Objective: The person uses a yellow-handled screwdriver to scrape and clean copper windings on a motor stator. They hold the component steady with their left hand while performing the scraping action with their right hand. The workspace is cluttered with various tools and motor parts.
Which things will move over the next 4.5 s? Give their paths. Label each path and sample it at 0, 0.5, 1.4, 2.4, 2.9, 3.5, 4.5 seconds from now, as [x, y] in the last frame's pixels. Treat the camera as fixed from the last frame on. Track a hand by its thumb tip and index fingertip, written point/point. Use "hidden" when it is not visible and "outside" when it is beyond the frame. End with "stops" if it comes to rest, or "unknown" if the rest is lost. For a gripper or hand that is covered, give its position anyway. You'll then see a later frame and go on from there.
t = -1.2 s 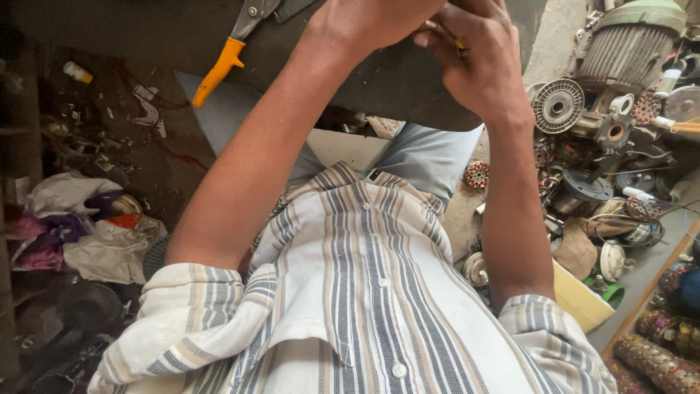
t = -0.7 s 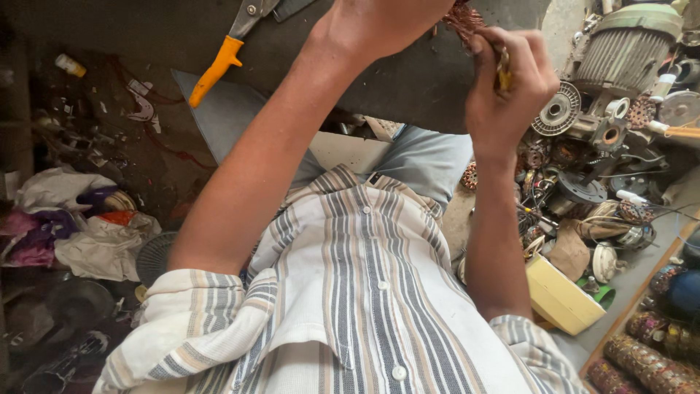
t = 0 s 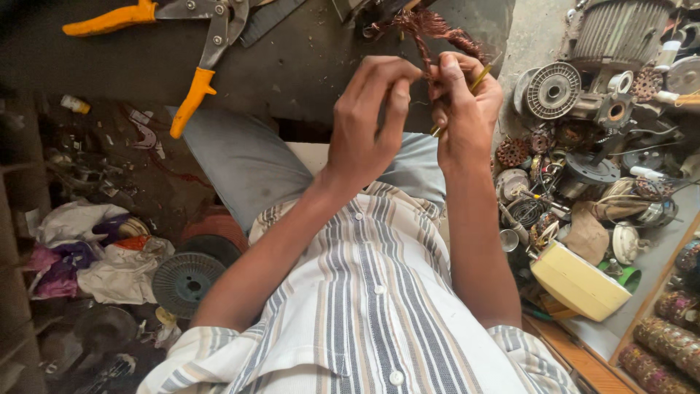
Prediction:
yellow-handled screwdriver: [469, 91] [464, 87] [425, 113] [430, 109] [439, 114] hidden [484, 147]
motor stator with copper windings: [420, 24] [413, 21] [420, 18] [426, 25] [425, 21] [428, 20] [455, 63]
left hand: [405, 77]/[411, 62] [420, 50]/[431, 53] [436, 51]/[434, 52] [427, 52]/[432, 59] [428, 52]/[437, 60] [427, 50]/[438, 54] outside
right hand: [450, 59]/[444, 59] [431, 66]/[432, 63] [418, 97]/[443, 61] [416, 101]/[436, 69] [443, 78]/[431, 86] [435, 92]/[444, 67] [473, 117]/[479, 94]

